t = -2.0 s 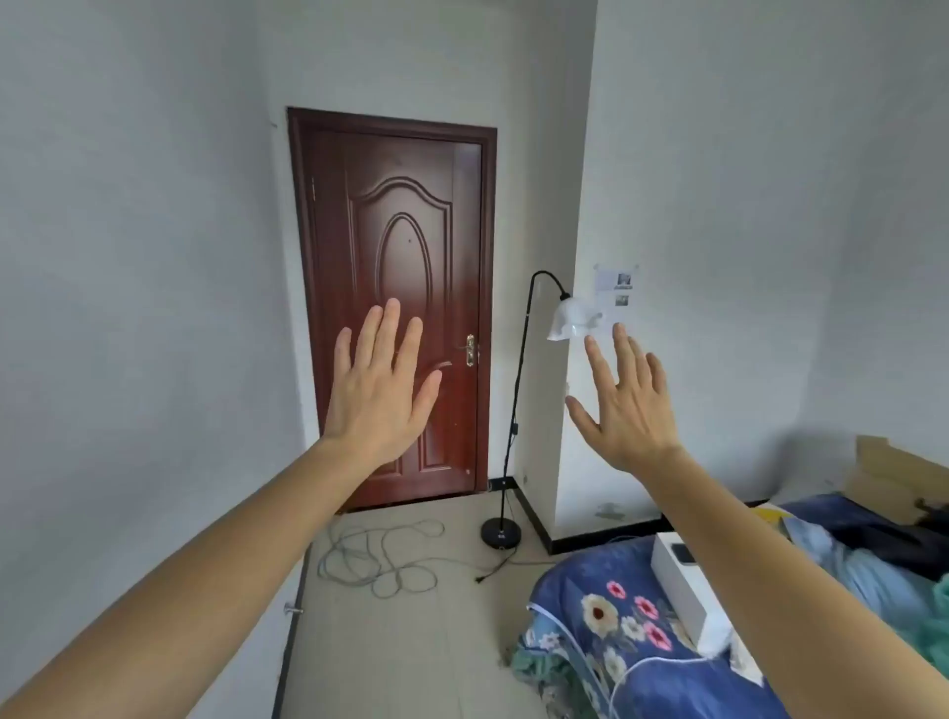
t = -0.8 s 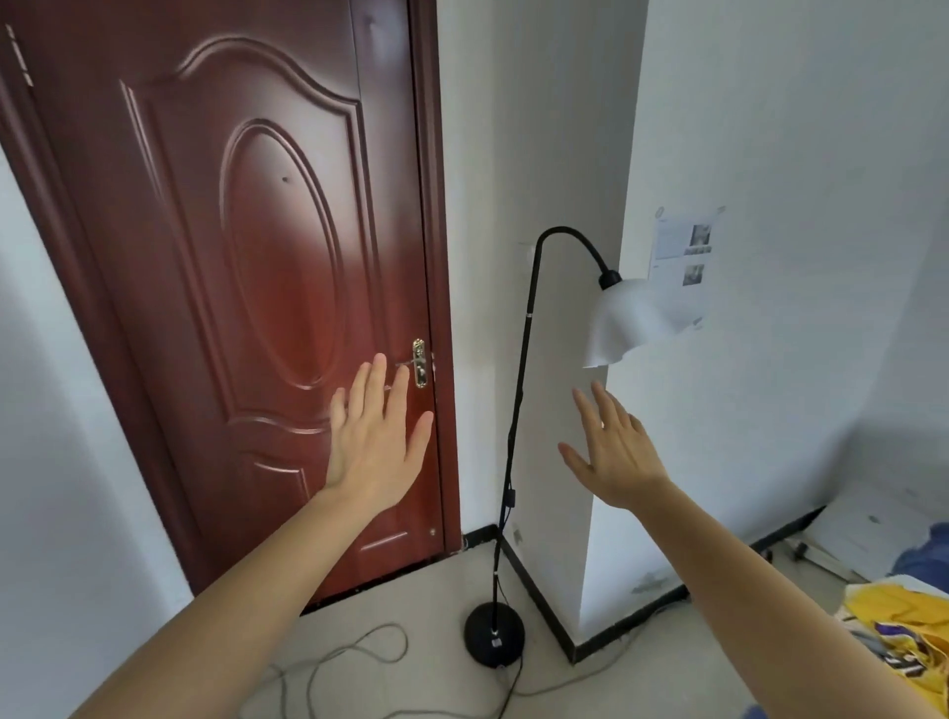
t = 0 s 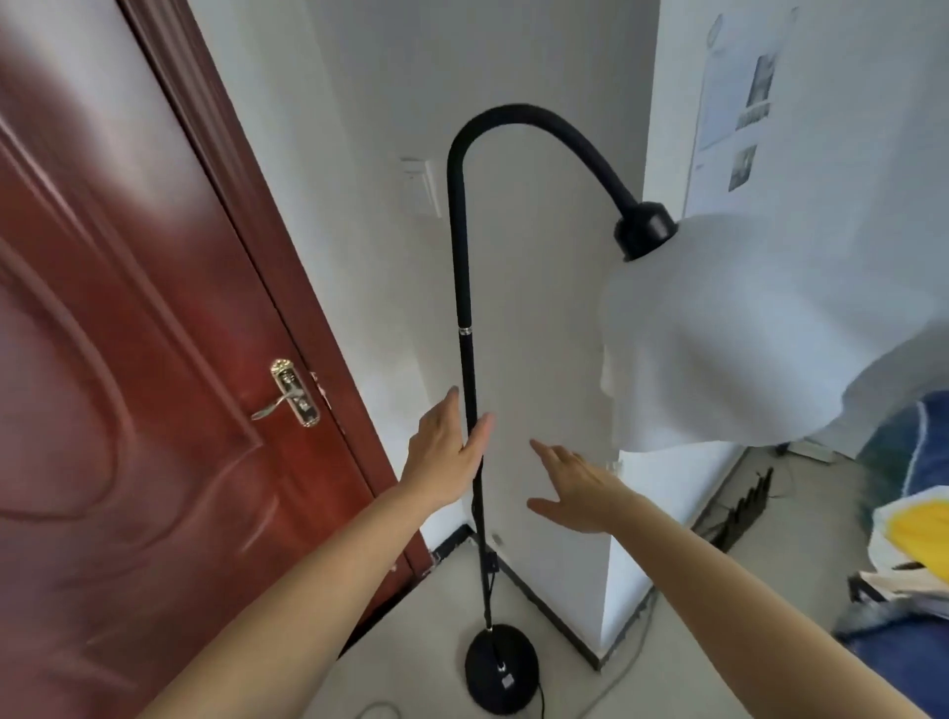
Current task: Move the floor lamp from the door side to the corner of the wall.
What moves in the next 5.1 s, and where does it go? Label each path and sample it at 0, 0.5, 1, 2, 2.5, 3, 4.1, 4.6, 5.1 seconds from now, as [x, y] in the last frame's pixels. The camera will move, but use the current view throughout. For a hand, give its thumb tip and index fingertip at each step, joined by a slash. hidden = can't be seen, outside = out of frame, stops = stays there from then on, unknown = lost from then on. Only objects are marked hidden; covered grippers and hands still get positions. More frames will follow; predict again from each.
black floor lamp with white shade: [470, 400] [504, 421] [545, 429] hidden hidden hidden hidden hidden hidden
black lamp power cord: [492, 578] [492, 578] [458, 639] outside hidden hidden hidden hidden hidden
left hand: [489, 414]/[462, 390] [488, 393]/[490, 416] [474, 397]/[469, 430] unknown
right hand: [528, 499]/[535, 436] [466, 520]/[478, 506] [466, 517]/[474, 524] outside unknown

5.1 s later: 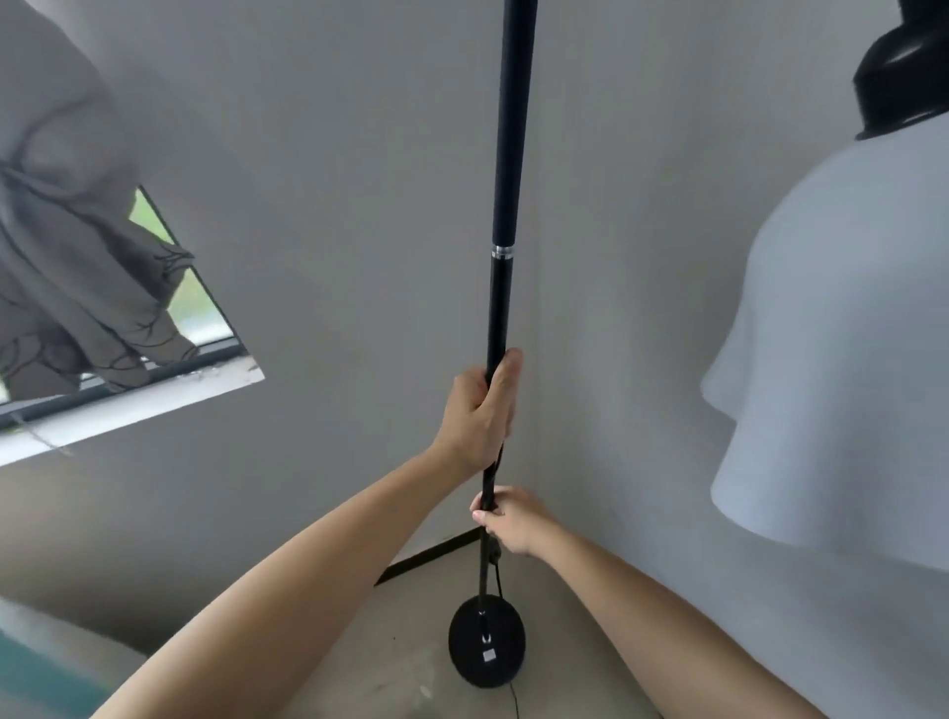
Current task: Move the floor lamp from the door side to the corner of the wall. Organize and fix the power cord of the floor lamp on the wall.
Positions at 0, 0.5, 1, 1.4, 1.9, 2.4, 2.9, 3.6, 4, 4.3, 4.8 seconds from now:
black floor lamp with white shade: [495, 356] [497, 323] [491, 322] [494, 333] [476, 322] [468, 316] [472, 341] [468, 350] stops
black lamp power cord: [498, 578] [464, 459] [441, 435] [437, 441] [447, 454] [460, 422] [492, 499] [556, 463] [595, 503] [598, 522] [587, 509]
left hand: [519, 352]/[494, 405] [486, 307]/[471, 341] [475, 302]/[461, 332] [472, 314]/[463, 340] [471, 340]/[477, 338] [469, 328]/[470, 330] [474, 348]/[459, 358] [504, 362]/[511, 371] [508, 371]/[514, 379] [519, 376]/[525, 384] [575, 442]/[580, 451]
right hand: [477, 512]/[474, 518] [477, 429]/[477, 429] [464, 408]/[468, 410] [463, 420]/[470, 418] [466, 410]/[481, 407] [465, 398]/[465, 408] [506, 471]/[499, 490] [568, 491]/[561, 514] [577, 472]/[591, 517] [580, 526]/[604, 556] [559, 522]/[578, 541]

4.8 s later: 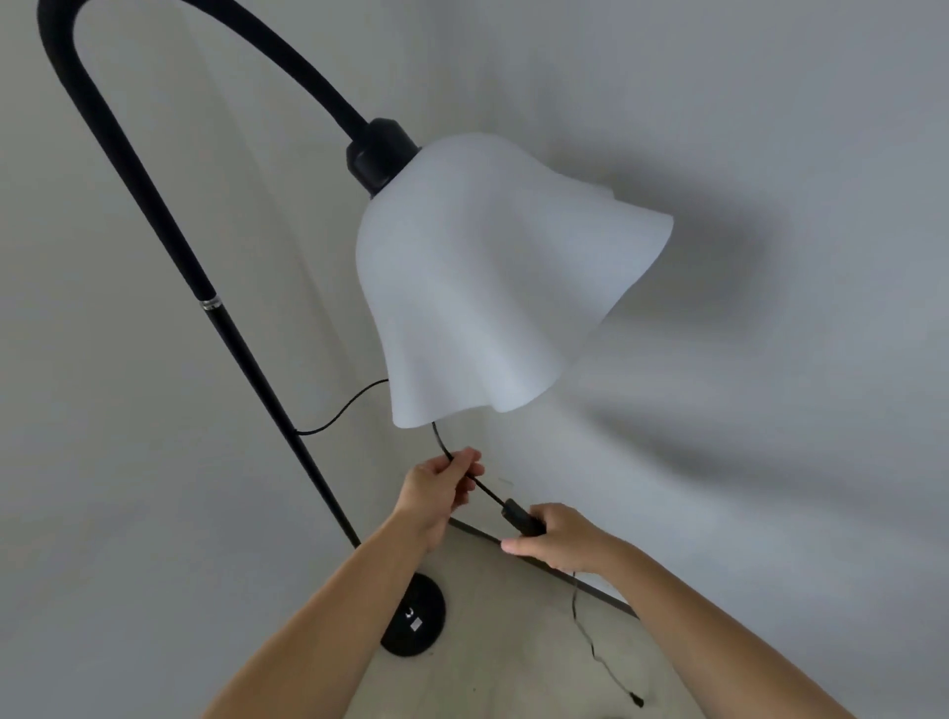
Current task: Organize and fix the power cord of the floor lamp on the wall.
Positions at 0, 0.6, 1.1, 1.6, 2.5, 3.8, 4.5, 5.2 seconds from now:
black lamp power cord: [516, 514] [478, 509] [436, 523] [474, 532] [468, 514] [456, 520] [453, 506] [462, 508]
left hand: [471, 457]/[478, 462] [465, 515]/[476, 547] [423, 512]/[429, 515] [503, 544]/[513, 551] [503, 513]/[502, 517] [497, 489]/[500, 493] [488, 481]/[493, 483] [495, 493]/[503, 499]
right hand: [500, 548]/[522, 548] [533, 522]/[537, 547] [535, 602]/[536, 638] [555, 582]/[542, 615] [554, 537]/[563, 563] [515, 501]/[512, 500] [516, 497]/[514, 489] [527, 510]/[522, 514]

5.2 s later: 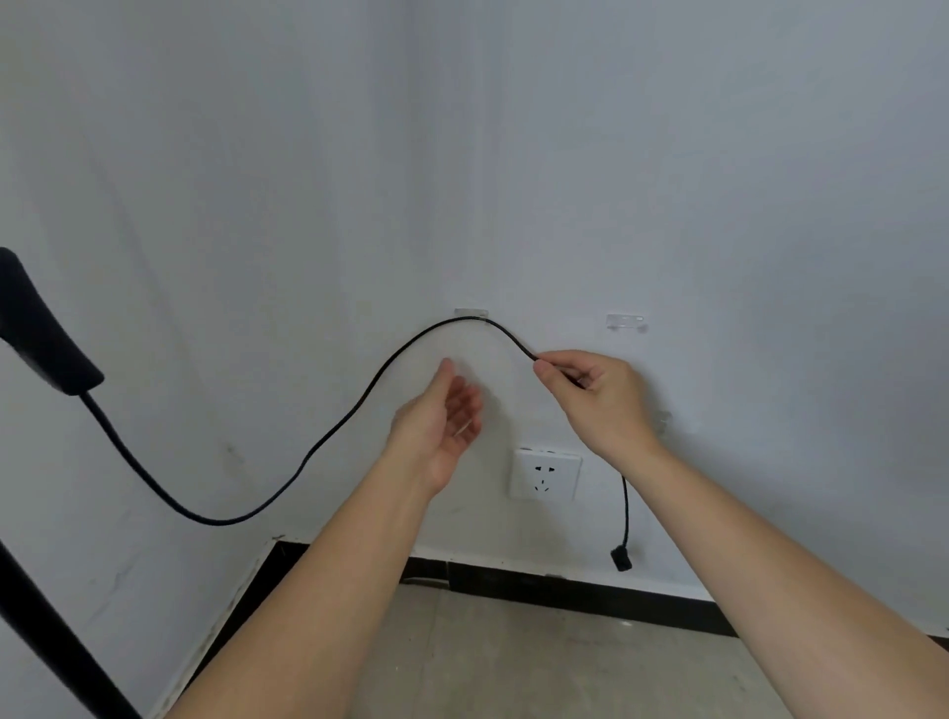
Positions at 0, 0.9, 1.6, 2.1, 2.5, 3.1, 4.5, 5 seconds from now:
black lamp power cord: [378, 374] [445, 359] [461, 338] [456, 337] [458, 335] [465, 331] [465, 323] [453, 331]
left hand: [451, 362]/[468, 385] [610, 339]/[613, 349] [606, 321]/[608, 337] [594, 332]/[593, 338] [583, 320]/[585, 325] [632, 371]/[634, 368] [652, 404]/[650, 411] [614, 430]/[621, 432]
right hand: [536, 362]/[530, 361] [627, 358]/[627, 360] [672, 333]/[680, 332] [669, 317]/[675, 302] [659, 350]/[663, 342] [674, 431]/[655, 434] [681, 440]/[689, 446] [646, 444]/[650, 453]

